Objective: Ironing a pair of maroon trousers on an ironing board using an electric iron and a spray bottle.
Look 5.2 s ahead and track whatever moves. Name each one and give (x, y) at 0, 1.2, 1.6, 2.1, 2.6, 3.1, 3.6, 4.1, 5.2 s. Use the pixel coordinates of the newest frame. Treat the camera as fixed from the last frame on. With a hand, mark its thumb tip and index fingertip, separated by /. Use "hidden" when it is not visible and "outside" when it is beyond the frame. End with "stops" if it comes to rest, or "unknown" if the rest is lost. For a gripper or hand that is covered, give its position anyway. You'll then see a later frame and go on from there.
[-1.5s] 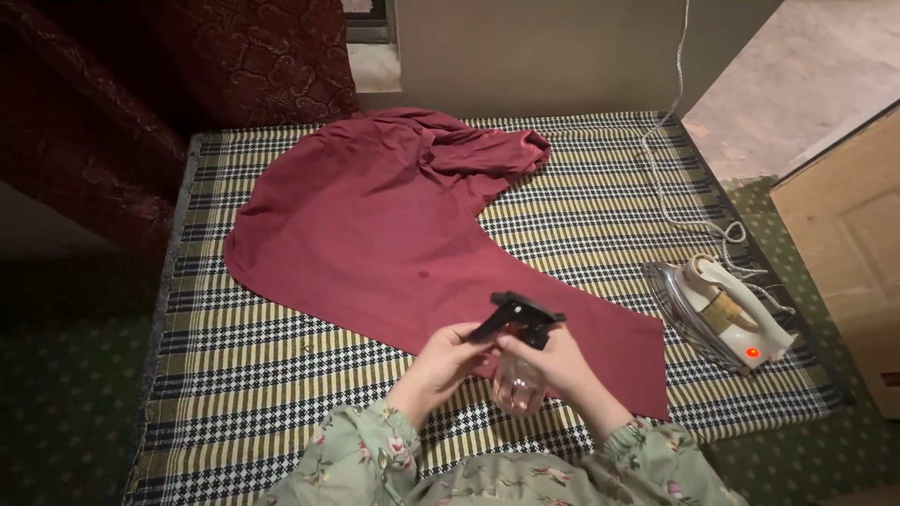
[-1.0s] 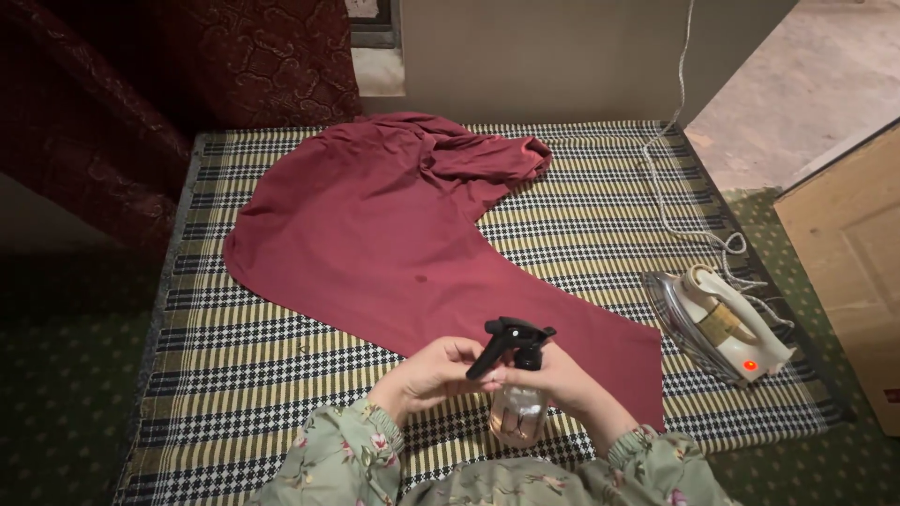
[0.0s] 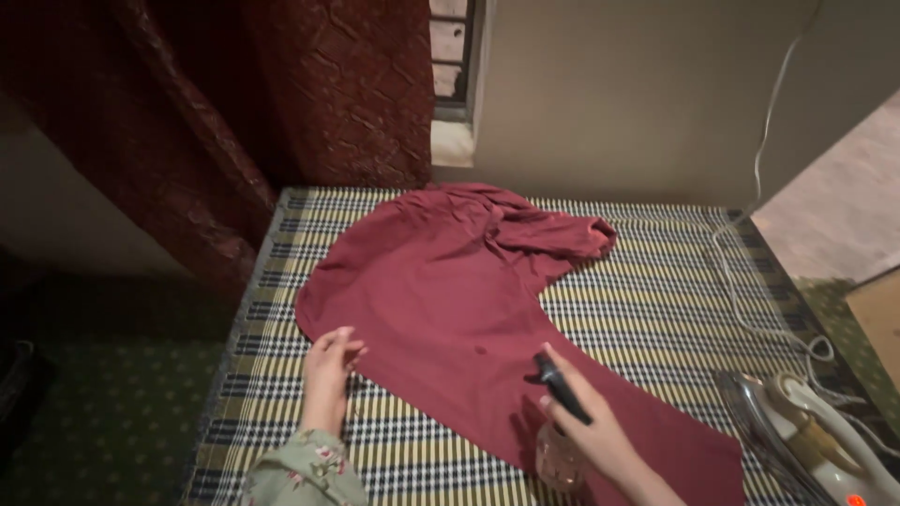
clear spray bottle with black trigger: (561, 429) (618, 476) outside outside (396, 367) (250, 383) (293, 384) stops
cream electric iron: (811, 447) (811, 447) (811, 447) (811, 447) (811, 447) (811, 447) (745, 417) (779, 427) (753, 483)
left hand: (349, 333)/(352, 330) (326, 353)/(338, 355) (422, 349)/(432, 354) outside/(584, 452) (432, 392)/(400, 350) (296, 387)/(247, 405) (374, 409)/(325, 397) (631, 466)/(632, 454) (518, 408)/(490, 370)
right hand: (543, 401)/(543, 351) (616, 451)/(615, 450) outside outside/(679, 486) (502, 406)/(507, 357) (627, 396)/(628, 392) (757, 410)/(788, 397) (761, 396)/(774, 391) (677, 467)/(679, 466)

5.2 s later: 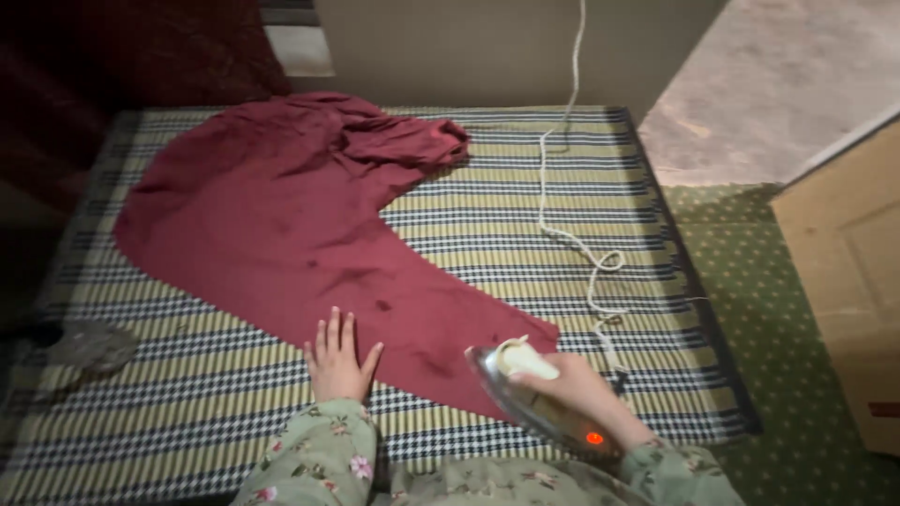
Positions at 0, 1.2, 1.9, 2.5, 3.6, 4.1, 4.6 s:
cream electric iron: (546, 396) (468, 348) (435, 366) (483, 356) (419, 379) (394, 328) (416, 405)
left hand: (380, 345)/(348, 313) (304, 345)/(302, 349) (284, 288)/(281, 279) (358, 304)/(355, 271) (273, 350)/(277, 357) stops
right hand: (515, 381)/(527, 376) (442, 324)/(449, 329) (416, 370)/(429, 363) (466, 344)/(470, 341) (404, 403)/(429, 377) (368, 315)/(393, 304) (394, 411)/(412, 395)

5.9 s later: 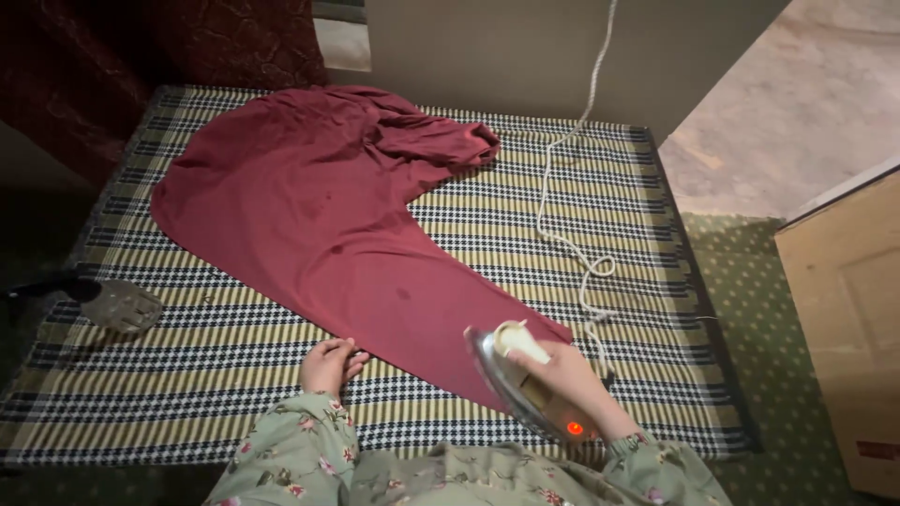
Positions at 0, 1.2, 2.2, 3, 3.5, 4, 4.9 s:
cream electric iron: (532, 382) (600, 368) (453, 271) (446, 364) (431, 266) (402, 333) (391, 340)
left hand: (349, 340)/(349, 342) (418, 248)/(426, 240) (347, 264)/(342, 251) (279, 301)/(256, 304) (278, 304)/(279, 308) (271, 298)/(274, 309) (278, 297)/(283, 301)
right hand: (510, 366)/(516, 361) (594, 343)/(587, 355) (433, 240)/(452, 257) (423, 370)/(443, 357) (410, 232)/(434, 246) (373, 318)/(394, 314) (359, 322)/(386, 326)

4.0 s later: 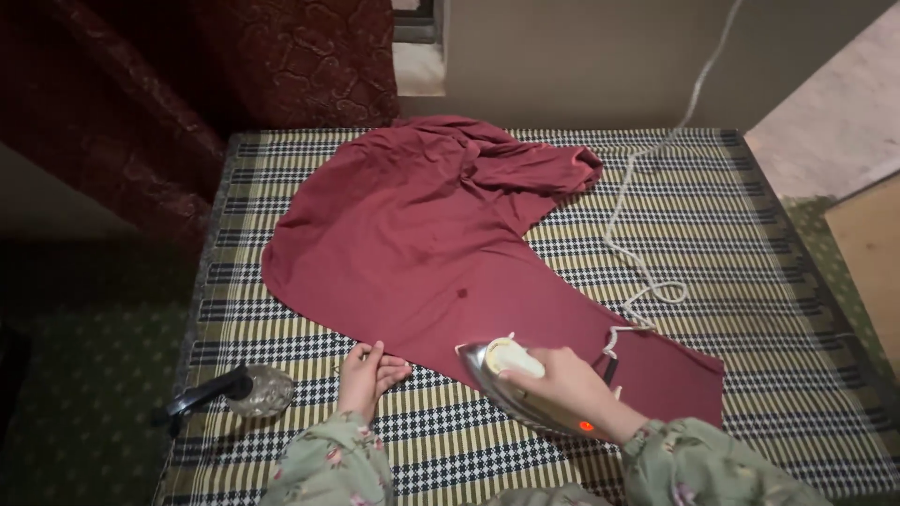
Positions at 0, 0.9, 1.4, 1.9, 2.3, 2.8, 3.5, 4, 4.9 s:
cream electric iron: (532, 387) (523, 395) (604, 360) (612, 352) (672, 417) (744, 401) (749, 406) (780, 434) (610, 322)
left hand: (376, 342)/(379, 353) (381, 339)/(384, 343) (406, 346)/(409, 347) (467, 360)/(476, 368) (509, 367)/(510, 384) (510, 369)/(514, 388) (513, 371)/(515, 386) (541, 371)/(546, 381) (453, 356)/(454, 359)
right hand: (505, 372)/(515, 363) (494, 379)/(509, 377) (595, 321)/(602, 331) (598, 311)/(591, 322) (656, 415)/(644, 406) (732, 359)/(724, 365) (734, 365)/(723, 374) (763, 412)/(746, 402) (592, 289)/(611, 296)

